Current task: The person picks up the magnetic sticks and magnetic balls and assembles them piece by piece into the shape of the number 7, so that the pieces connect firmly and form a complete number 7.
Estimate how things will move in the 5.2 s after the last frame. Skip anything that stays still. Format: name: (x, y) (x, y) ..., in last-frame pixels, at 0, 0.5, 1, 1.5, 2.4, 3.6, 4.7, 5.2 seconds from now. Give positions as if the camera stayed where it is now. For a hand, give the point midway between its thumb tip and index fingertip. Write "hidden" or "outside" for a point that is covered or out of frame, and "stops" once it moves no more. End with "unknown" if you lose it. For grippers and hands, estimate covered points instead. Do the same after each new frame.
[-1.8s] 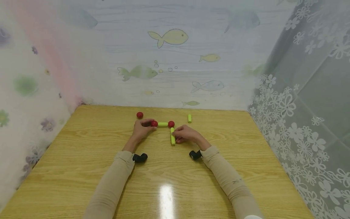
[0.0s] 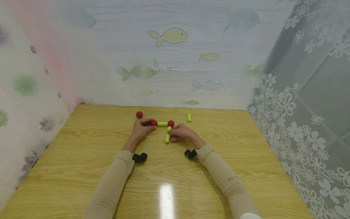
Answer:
right hand: (166, 134) (166, 133) (166, 133) (167, 133) (166, 133) (169, 132) (177, 124) (185, 116)

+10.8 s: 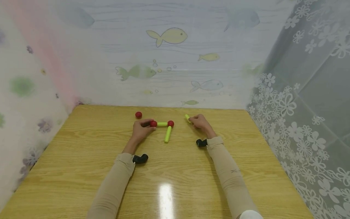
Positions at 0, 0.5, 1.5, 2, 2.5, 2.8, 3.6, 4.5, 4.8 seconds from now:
short yellow-green magnetic stick: (188, 119) (189, 118) (184, 119) (180, 126) (174, 131) (171, 138) (166, 149) stops
right hand: (187, 120) (188, 120) (182, 118) (178, 127) (172, 132) (169, 138) (165, 149) stops

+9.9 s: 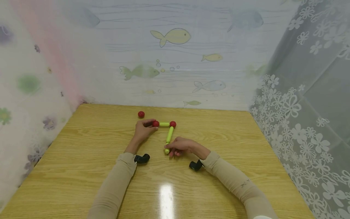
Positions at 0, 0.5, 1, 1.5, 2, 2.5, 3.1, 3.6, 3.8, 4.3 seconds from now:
left hand: (156, 124) (156, 124) (156, 124) (156, 123) (156, 121) (155, 121) (154, 120) (145, 117) (143, 115) (138, 108)

